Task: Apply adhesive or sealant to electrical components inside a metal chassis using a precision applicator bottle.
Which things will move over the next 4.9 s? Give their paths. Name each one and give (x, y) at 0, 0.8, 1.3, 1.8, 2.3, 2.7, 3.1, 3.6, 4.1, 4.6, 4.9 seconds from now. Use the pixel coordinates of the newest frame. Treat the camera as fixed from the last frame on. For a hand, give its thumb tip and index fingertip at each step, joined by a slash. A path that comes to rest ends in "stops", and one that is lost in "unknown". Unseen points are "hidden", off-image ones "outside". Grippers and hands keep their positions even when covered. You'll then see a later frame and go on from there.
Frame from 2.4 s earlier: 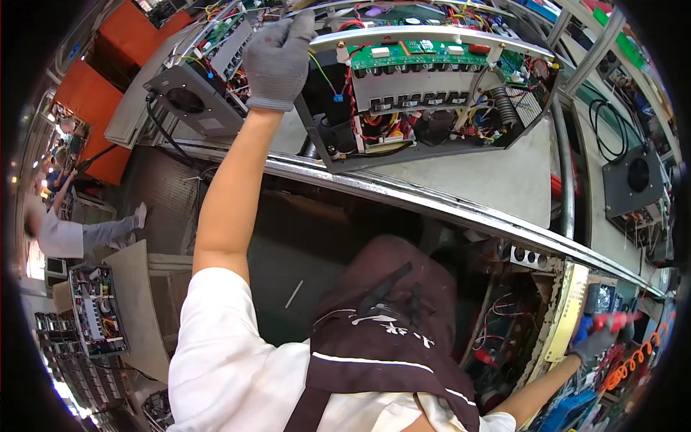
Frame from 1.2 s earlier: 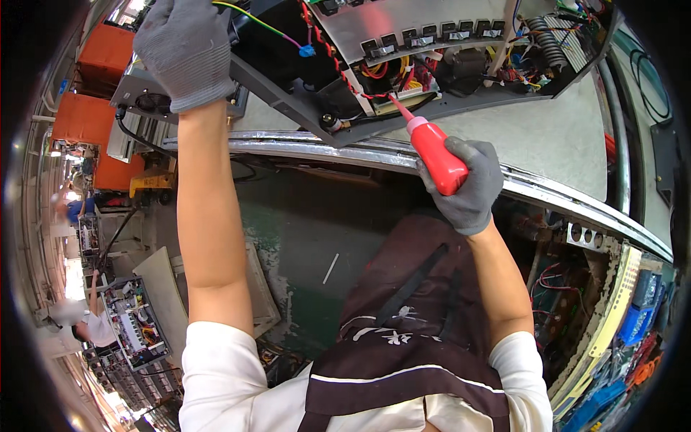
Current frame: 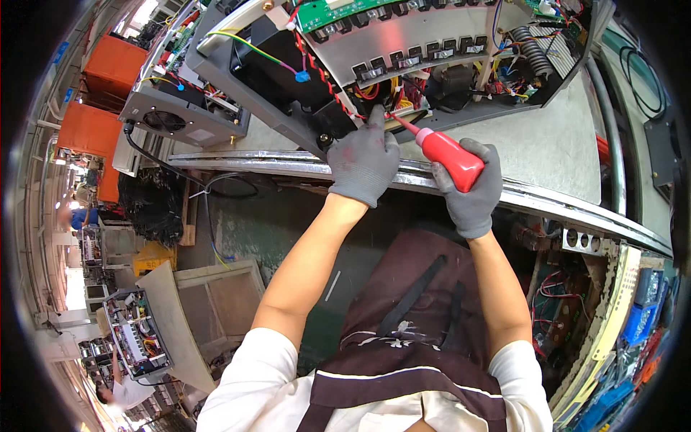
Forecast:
red applicator bottle: (449, 158) (487, 135) (498, 134) (507, 129) (522, 131) (511, 139) (483, 124) (479, 121) (479, 112) (490, 120) (487, 129)
left hand: (384, 140)/(374, 108) (389, 118)/(384, 113) (385, 120)/(380, 111) (403, 124)/(398, 121) (386, 129)/(387, 122) (294, 153)/(303, 128) (221, 52)/(203, 28) (192, 52)/(189, 37) (192, 54)/(191, 36) (191, 54)/(191, 38) (204, 41)/(202, 28)
right hand: (435, 162)/(466, 143) (486, 137)/(502, 126) (509, 136)/(507, 129) (513, 128)/(500, 123) (523, 158)/(518, 155) (528, 140)/(515, 128) (485, 121)/(494, 116) (479, 118)/(490, 115) (481, 106)/(488, 105) (496, 113)/(496, 113) (497, 123)/(494, 119)

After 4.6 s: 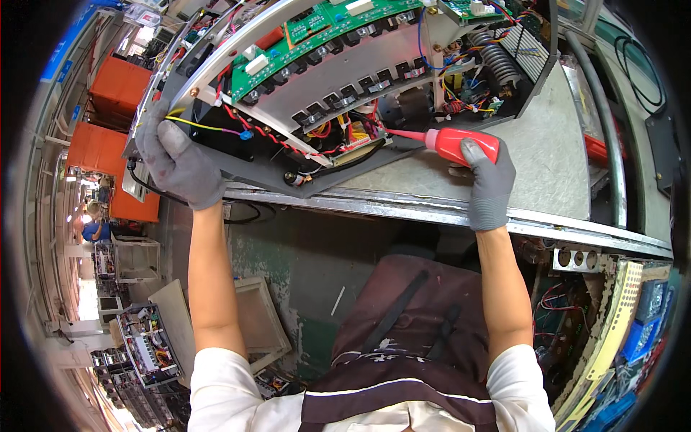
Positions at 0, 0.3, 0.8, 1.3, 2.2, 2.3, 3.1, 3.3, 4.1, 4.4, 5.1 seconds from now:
red applicator bottle: (463, 146) (458, 156) (433, 131) (420, 111) (429, 130) (430, 133) (401, 120) (407, 131) (452, 143) (430, 142) (325, 136)
left hand: (165, 122)/(164, 104) (172, 112)/(169, 98) (171, 116)/(168, 100) (172, 116)/(170, 96) (172, 116)/(166, 100) (169, 118)/(163, 101) (170, 116)/(168, 99) (162, 116)/(164, 104) (176, 113)/(149, 107) stops
right hand: (468, 138)/(472, 136) (467, 151)/(467, 144) (428, 126)/(447, 110) (410, 102)/(430, 88) (414, 132)/(443, 102) (414, 135)/(448, 106) (385, 122)/(411, 89) (390, 137)/(413, 102) (465, 135)/(460, 129) (424, 142)/(452, 118) (323, 146)/(309, 109)

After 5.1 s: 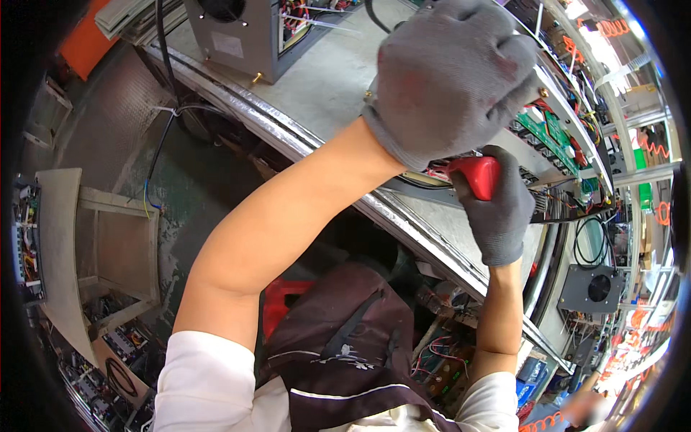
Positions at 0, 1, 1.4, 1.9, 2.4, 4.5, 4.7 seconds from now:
red applicator bottle: (476, 174) (473, 177) (466, 176) (512, 242) (526, 276) (549, 253) (555, 252)
left hand: (530, 75)/(541, 39) (532, 83)/(538, 43) (535, 84)/(544, 47) (545, 64)/(562, 53) (459, 0)/outside outside outside
right hand: (458, 173)/(488, 149) (456, 176)/(486, 153) (447, 177)/(474, 151) (533, 249)/(517, 235) (534, 278)/(538, 275) (552, 252)/(559, 252) (557, 249)/(567, 248)

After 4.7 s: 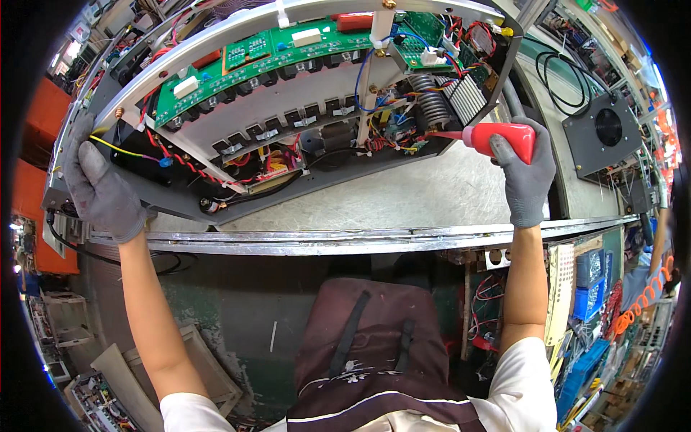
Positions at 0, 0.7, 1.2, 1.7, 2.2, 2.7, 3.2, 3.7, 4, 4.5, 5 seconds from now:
red applicator bottle: (500, 140) (467, 182) (498, 180) (504, 184) (479, 174) (465, 168) (465, 168) (486, 201) (461, 210) (442, 194) (427, 195)
left hand: (81, 145)/(83, 119) (82, 145)/(84, 118) (84, 146)/(83, 117) (85, 154)/(75, 134) (69, 138)/(74, 115) (67, 138)/(69, 121) (65, 140)/(69, 119) (82, 138)/(78, 119) (77, 132)/(78, 115) (84, 134)/(87, 109) (90, 130)/(89, 107)
right hand: (496, 137)/(515, 123) (454, 185)/(485, 170) (491, 178)/(518, 169) (515, 178)/(509, 174) (484, 171)/(488, 171) (462, 168)/(475, 165) (461, 168)/(474, 166) (486, 201)/(488, 194) (451, 211)/(482, 203) (429, 196)/(462, 186) (421, 199)/(440, 186)

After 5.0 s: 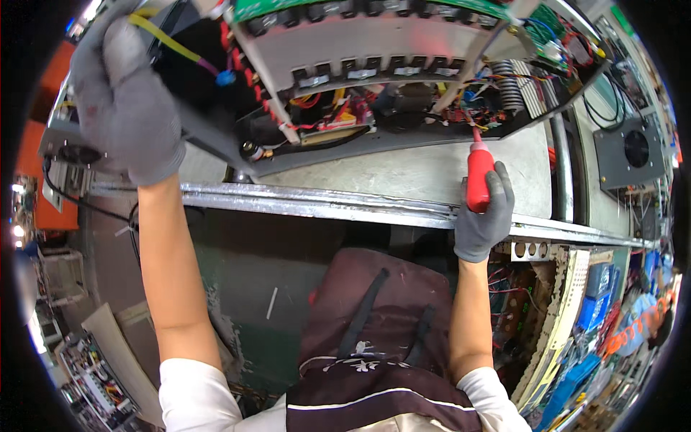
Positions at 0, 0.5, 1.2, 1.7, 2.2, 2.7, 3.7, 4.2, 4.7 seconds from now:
red applicator bottle: (479, 177) (504, 183) (507, 177) (488, 179) (481, 181) (535, 176) (498, 138) (525, 195) (520, 166)
left hand: (123, 27)/(128, 5) (124, 22)/(134, 0) (135, 37)/outside (93, 64)/(96, 42) (87, 68)/(96, 41) (85, 74)/(96, 45) (83, 87)/(98, 49) (112, 42)/(127, 15) (115, 14)/(129, 5)
right hand: (471, 180)/(495, 171) (507, 187)/(520, 179) (508, 180)/(512, 171) (478, 186)/(502, 175) (467, 192)/(495, 176) (531, 182)/(549, 169) (487, 152)/(513, 120) (541, 200)/(525, 187) (521, 170)/(523, 165)

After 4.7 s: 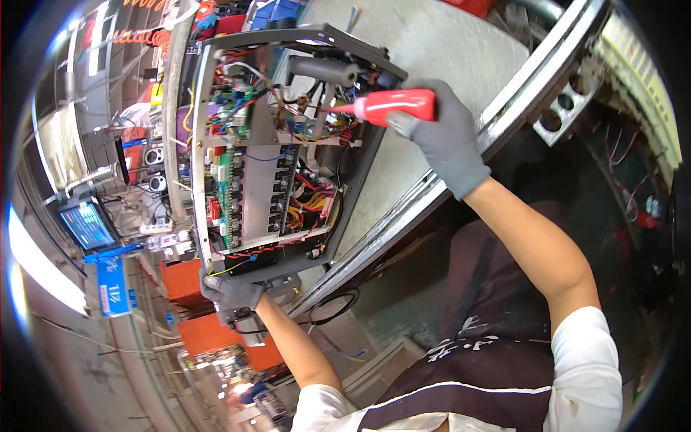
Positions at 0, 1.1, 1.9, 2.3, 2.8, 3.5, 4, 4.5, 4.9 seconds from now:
red applicator bottle: (395, 107) (370, 114) (353, 134) (356, 125) (331, 122) (341, 115) (401, 102) (336, 99) (345, 90)
left hand: (204, 280)/(204, 272) (196, 290)/(198, 288) (195, 291)/(198, 288) (201, 288)/(200, 287) (205, 289)/(207, 286) (214, 285)/(212, 276) (217, 273)/(210, 268) stops
right hand: (390, 117)/(406, 93) (360, 129)/(381, 95) (345, 146)/(363, 116) (348, 141)/(367, 106) (329, 136)/(338, 97) (336, 123)/(351, 93) (392, 120)/(420, 66) (333, 115)/(343, 54) (341, 108)/(353, 46)

